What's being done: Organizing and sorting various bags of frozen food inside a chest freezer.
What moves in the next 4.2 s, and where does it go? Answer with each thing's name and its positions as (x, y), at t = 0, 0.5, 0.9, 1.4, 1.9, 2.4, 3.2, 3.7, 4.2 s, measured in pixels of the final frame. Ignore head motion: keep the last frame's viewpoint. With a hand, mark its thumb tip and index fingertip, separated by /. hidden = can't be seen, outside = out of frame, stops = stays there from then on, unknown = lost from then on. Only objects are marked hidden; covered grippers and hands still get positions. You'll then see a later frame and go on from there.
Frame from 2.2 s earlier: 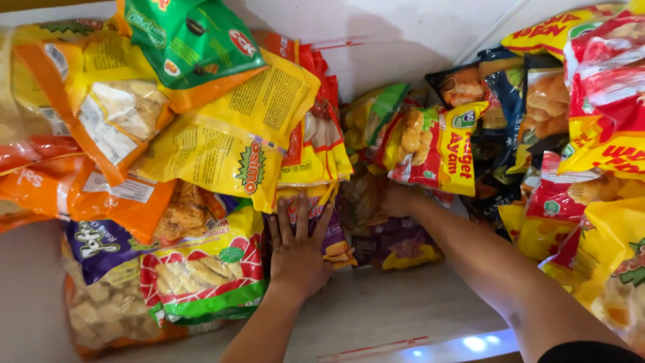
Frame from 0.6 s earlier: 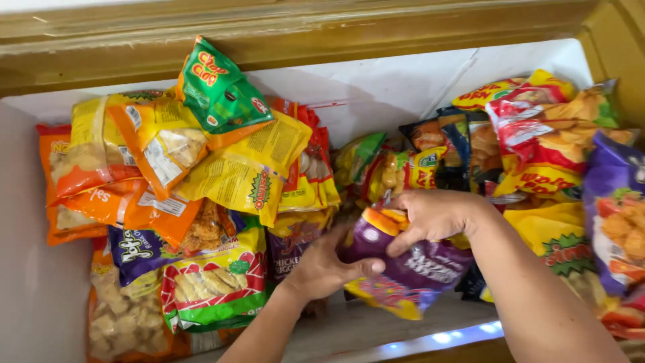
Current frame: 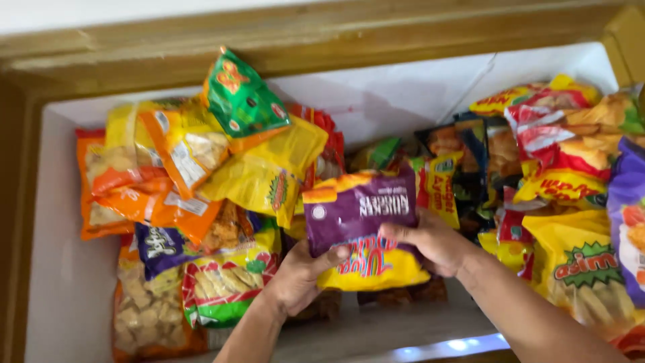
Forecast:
purple and yellow Viva Dahlia chicken nuggets bag: (363, 230) (385, 248) (381, 257) (371, 267) (367, 249) (366, 215) (350, 230) (354, 291) (318, 317)
left hand: (343, 247)/(346, 226) (371, 280)/(376, 252) (349, 231)/(352, 240) (336, 230)/(320, 224) (312, 214)/(336, 219) (342, 233)/(349, 222) (351, 245)/(345, 205) (352, 295)/(349, 258) (333, 267)/(322, 244)
right hand: (382, 235)/(369, 218) (400, 238)/(383, 222) (393, 210)/(395, 225) (384, 210)/(379, 220) (370, 238)/(378, 231) (377, 209)/(413, 149) (382, 198)/(409, 160) (365, 305)/(352, 271) (327, 325)/(307, 307)

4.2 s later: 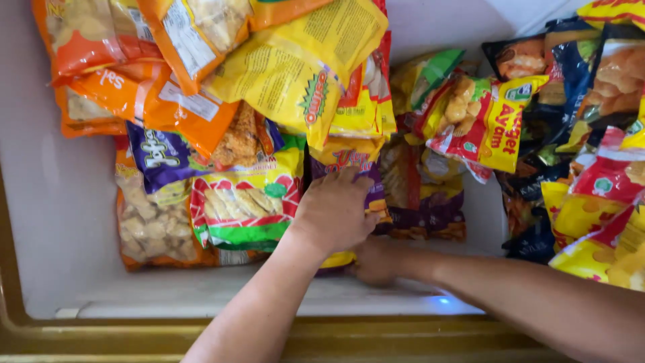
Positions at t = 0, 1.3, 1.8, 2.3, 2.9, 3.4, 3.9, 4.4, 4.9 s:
purple and yellow Viva Dahlia chicken nuggets bag: (338, 259) hidden (349, 256) hidden hidden hidden hidden (374, 244) (374, 244)
purple and yellow Viva Dahlia chicken nuggets bag: (418, 217) (418, 217) (418, 217) (418, 217) (411, 200) (444, 202) hidden (503, 151) (524, 160)
left hand: (375, 220)/(364, 188) (372, 225)/(360, 193) (372, 222)/(361, 191) (393, 222)/(397, 187) (390, 221)/(391, 185) (385, 222)/(383, 187) (400, 213)/(381, 234) (406, 182)/(411, 170) (412, 189)/(419, 169)
right hand: (348, 272)/(328, 249) (352, 254)/(335, 242) (375, 253)/(373, 251) (410, 208)/(416, 205) (394, 215)/(400, 219) (411, 195)/(419, 197) (471, 191)/(475, 200) (477, 139)/(448, 147) (473, 141)/(487, 104)

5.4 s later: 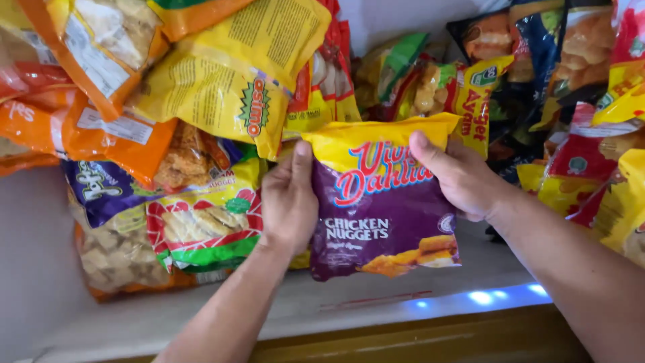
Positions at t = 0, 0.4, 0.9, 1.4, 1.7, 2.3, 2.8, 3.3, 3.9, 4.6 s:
purple and yellow Viva Dahlia chicken nuggets bag: (383, 197) (386, 205) (389, 215) (396, 208) (388, 189) (378, 170) (385, 120) (375, 205) (309, 257) hidden
left hand: (315, 151)/(330, 145) (333, 158)/(347, 166) (353, 166)/(361, 166) (406, 209)/(318, 133) (397, 227)/(444, 182) (310, 158)/(318, 150) (309, 155)/(327, 143) (317, 157)/(298, 173) (333, 214)/(323, 189) (335, 216)/(326, 182)
right hand: (417, 137)/(391, 138) (407, 161)/(390, 155) (456, 103)/(423, 128) (446, 122)/(432, 131) (461, 128)/(437, 127) (442, 157)/(420, 137) (437, 165)/(399, 140) (411, 221)/(425, 217) (331, 263)/(318, 242) (291, 251)/(282, 234)

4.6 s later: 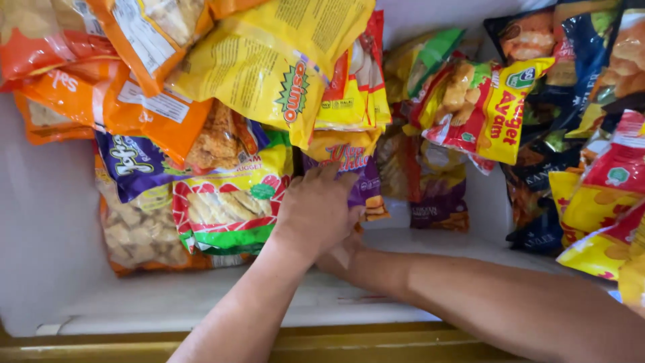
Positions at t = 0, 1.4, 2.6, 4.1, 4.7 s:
left hand: (360, 214)/(352, 178) (353, 212)/(345, 179) (350, 226)/(325, 184) (358, 229)/(328, 175) (362, 226)/(348, 169)
right hand: (307, 244)/(299, 226) (358, 256)/(352, 246) (361, 162)/(337, 169) (378, 151)/(354, 159) (422, 164)/(440, 173)

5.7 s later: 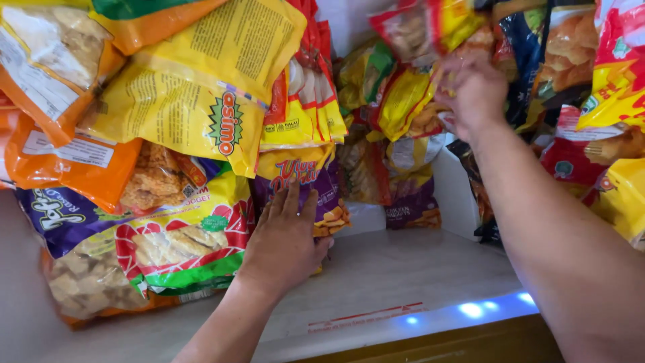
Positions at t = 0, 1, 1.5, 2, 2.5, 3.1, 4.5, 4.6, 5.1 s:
purple and yellow Viva Dahlia chicken nuggets bag: (411, 166) (409, 176) (419, 198) (384, 237) (382, 223) (365, 222) (385, 215) (393, 212) (320, 195)
left hand: (328, 241)/(310, 185) (324, 235)/(308, 180) (327, 237)/(310, 182) (355, 252)/(365, 206) (335, 211)/(359, 203) (332, 190)/(338, 178) (347, 220)/(314, 187) (300, 208)/(275, 216) (300, 213)/(265, 172)
right hand: (458, 78)/(454, 64) (403, 155)/(420, 139) (422, 175)/(427, 169) (395, 168)/(381, 157) (389, 188)/(374, 181) (390, 174)/(368, 158) (402, 197)/(384, 186) (403, 200)/(390, 189) (313, 187)/(327, 173)

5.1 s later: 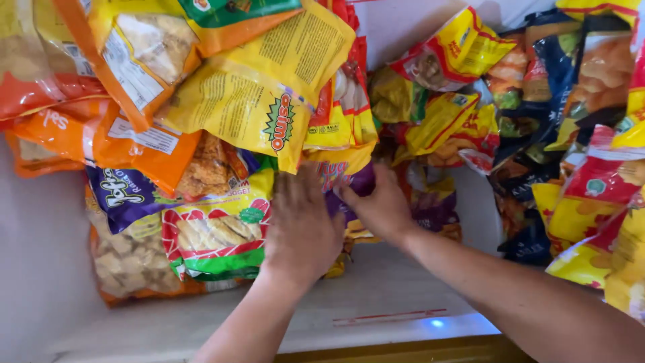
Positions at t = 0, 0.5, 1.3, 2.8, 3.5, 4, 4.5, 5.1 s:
purple and yellow Viva Dahlia chicken nuggets bag: (348, 192) (309, 200) (314, 197) (314, 194) (306, 191) stops
purple and yellow Viva Dahlia chicken nuggets bag: (435, 210) (435, 210) (435, 210) (421, 206) (420, 205) (452, 187) (491, 184) (434, 213)
left hand: (328, 207)/(298, 168) (339, 230)/(320, 162) (330, 220)/(329, 169) (369, 230)/(375, 179) (400, 240)/(401, 204) (415, 211)/(388, 196) (419, 207)/(397, 202) (409, 236)/(396, 217)
right hand: (338, 187)/(350, 175) (333, 166)/(313, 175) (345, 169)/(316, 174) (416, 202)/(417, 185) (410, 209)/(419, 206) (428, 188)/(432, 191) (464, 157)/(435, 163) (455, 207)/(432, 171)

